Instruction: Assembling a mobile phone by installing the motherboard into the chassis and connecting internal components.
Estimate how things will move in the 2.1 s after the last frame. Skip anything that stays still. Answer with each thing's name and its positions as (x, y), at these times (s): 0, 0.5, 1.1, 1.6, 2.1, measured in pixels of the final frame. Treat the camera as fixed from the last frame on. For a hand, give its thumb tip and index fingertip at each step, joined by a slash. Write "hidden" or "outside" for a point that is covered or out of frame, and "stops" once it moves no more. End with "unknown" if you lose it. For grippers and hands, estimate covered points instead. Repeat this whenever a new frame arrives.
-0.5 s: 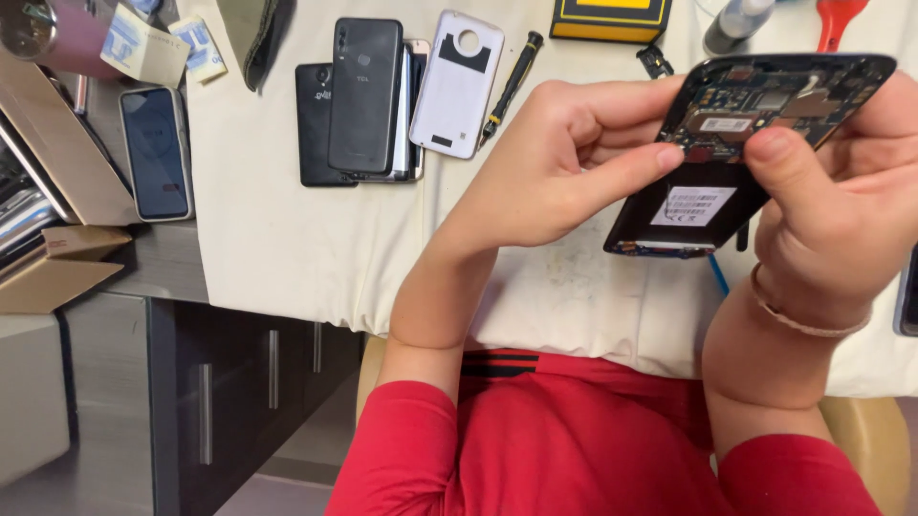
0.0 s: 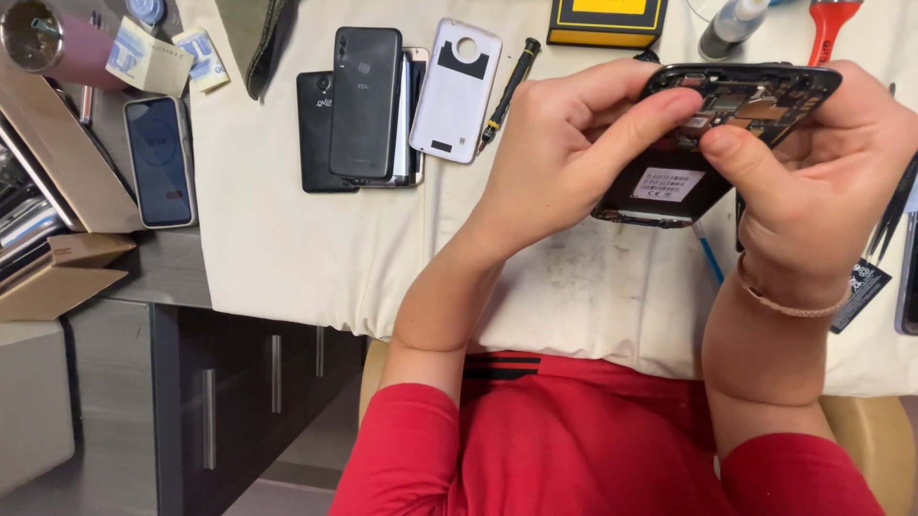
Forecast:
open black phone chassis with motherboard: (703, 143) (705, 150) (703, 144) (698, 113) (607, 173)
left hand: (685, 107)/(669, 133) (686, 120)/(684, 122) (697, 123)/(689, 105) (693, 94)/(693, 51) (599, 133)/(567, 154)
right hand: (706, 122)/(753, 101) (759, 116)/(763, 103) (756, 106)/(747, 89) (726, 89)/(741, 79) (635, 138)/(651, 142)

